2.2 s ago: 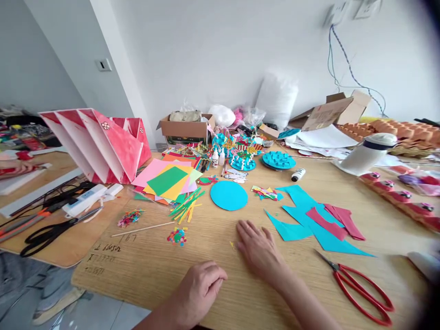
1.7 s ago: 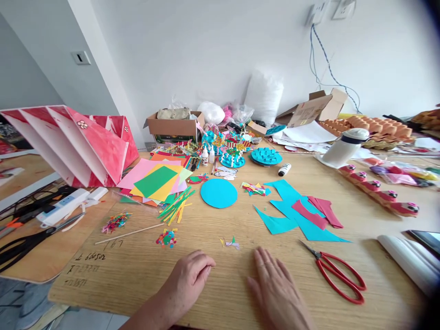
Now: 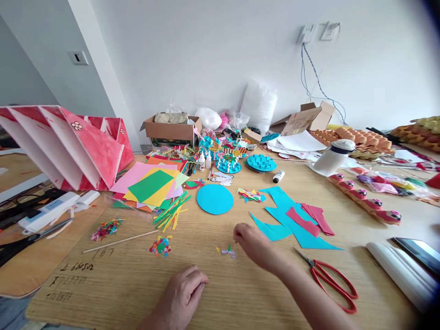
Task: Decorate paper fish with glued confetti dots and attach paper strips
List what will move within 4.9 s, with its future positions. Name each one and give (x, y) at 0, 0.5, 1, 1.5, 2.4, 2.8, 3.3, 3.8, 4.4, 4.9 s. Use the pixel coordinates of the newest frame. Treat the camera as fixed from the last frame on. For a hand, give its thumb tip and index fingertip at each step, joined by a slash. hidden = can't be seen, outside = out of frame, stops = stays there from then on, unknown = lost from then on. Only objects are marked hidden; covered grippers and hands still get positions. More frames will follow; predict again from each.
left hand: (201, 281)/(208, 288) (199, 282)/(207, 289) (199, 282)/(207, 288) (198, 281)/(207, 287) (200, 280)/(207, 288) (199, 282)/(206, 289) (202, 271)/(209, 275) (200, 269)/(208, 273) (222, 268)/(227, 244) (214, 262)/(221, 255)
right hand: (239, 235)/(237, 240) (253, 219)/(246, 223) (267, 213)/(255, 207) (253, 223)/(237, 217) (234, 271)/(231, 250) (227, 265)/(222, 251) (238, 247)/(238, 252) (224, 269)/(215, 251) (233, 272)/(232, 252) (233, 253)/(232, 254)

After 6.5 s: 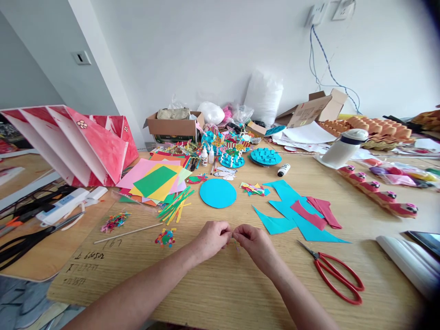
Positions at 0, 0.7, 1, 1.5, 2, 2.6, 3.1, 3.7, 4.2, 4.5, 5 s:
small bunch of colored paper scraps: (232, 235) (219, 229) (146, 203) (118, 219) hidden hidden hidden hidden hidden hidden hidden
left hand: (229, 234)/(230, 242) (222, 228)/(218, 233) (148, 206)/(147, 212) (116, 215)/(118, 221) (105, 214)/(112, 210) (200, 235)/(206, 239) (203, 240)/(209, 245) (204, 247)/(210, 252) (206, 249)/(212, 255) (205, 253)/(211, 260) (233, 247)/(236, 244)
right hand: (235, 234)/(236, 244) (242, 223)/(237, 224) (251, 222)/(248, 220) (252, 223)/(250, 221) (249, 227)/(245, 226) (237, 254)/(227, 240) (242, 259)/(233, 246) (239, 255)/(235, 238) (246, 252)/(240, 245) (239, 246)/(240, 246) (254, 225)/(254, 233)

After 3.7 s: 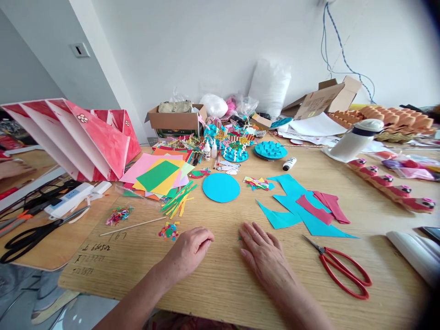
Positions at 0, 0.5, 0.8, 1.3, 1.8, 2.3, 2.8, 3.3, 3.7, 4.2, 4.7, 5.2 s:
left hand: (208, 241)/(214, 246) (210, 243)/(216, 249) (209, 246)/(215, 254) (237, 241)/(239, 238) (240, 241)/(241, 242) (240, 242)/(241, 241) (240, 237)/(239, 240) (237, 229)/(237, 233) (204, 229)/(202, 232) (131, 205)/(131, 210) (118, 204)/(117, 211) (133, 198)/(135, 198)
right hand: (243, 249)/(238, 232) (250, 247)/(243, 239) (243, 240)/(244, 241) (259, 220)/(258, 227) (259, 222)/(258, 229) (258, 223)/(257, 229) (258, 223)/(258, 231) (258, 224)/(257, 231) stops

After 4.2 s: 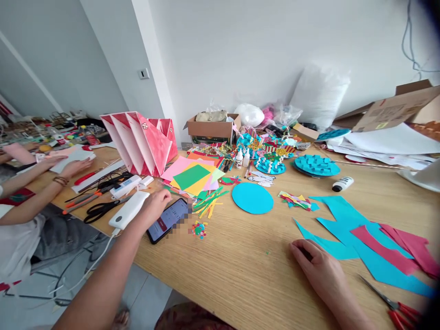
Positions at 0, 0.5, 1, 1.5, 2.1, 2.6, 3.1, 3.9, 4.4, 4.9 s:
left hand: (170, 198)/(169, 202) (158, 196)/(157, 201) (172, 192)/(173, 193) (261, 255)/(271, 255) (277, 257)/(289, 258) (258, 248)/(270, 251) (280, 258)/(291, 259) (269, 251)/(269, 253) (267, 250)/(267, 252) (185, 193)/(184, 197)
right hand: (291, 245)/(291, 252) (290, 246)/(291, 250) (291, 246)/(291, 251) (301, 242)/(302, 250) (302, 242)/(302, 249) (301, 242)/(300, 251) (302, 242)/(300, 250) (299, 243)/(299, 251) stops

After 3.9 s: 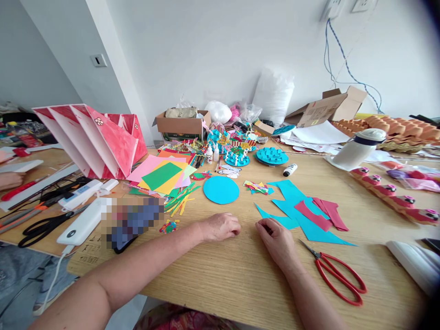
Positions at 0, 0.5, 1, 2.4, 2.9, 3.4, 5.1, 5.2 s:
left hand: (235, 235)/(236, 237) (234, 234)/(234, 237) (153, 193)/(152, 198) (130, 195)/(127, 199) (167, 224)/(175, 219) (168, 235)/(175, 224) (236, 259)/(236, 259) (237, 259)/(237, 258)

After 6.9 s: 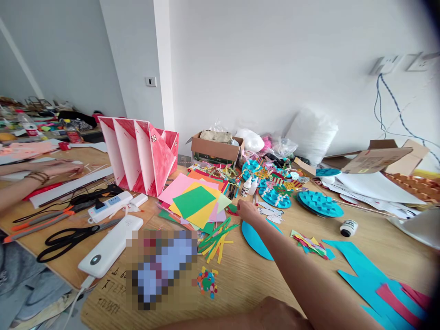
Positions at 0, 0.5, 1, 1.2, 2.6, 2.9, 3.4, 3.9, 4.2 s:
green paper fish: (233, 208) (234, 208) (263, 228) (279, 257) (278, 297) (290, 302) (285, 299) stops
left hand: outside outside outside (294, 301)/(296, 314) (268, 279)/(275, 283) (279, 303)/(283, 312) (276, 309)/(277, 314) stops
right hand: (236, 210)/(238, 206) (238, 208)/(239, 205) (271, 230)/(270, 229) (289, 258)/(288, 259) (285, 294)/(278, 296) (293, 291)/(288, 295) (291, 296)/(284, 300) stops

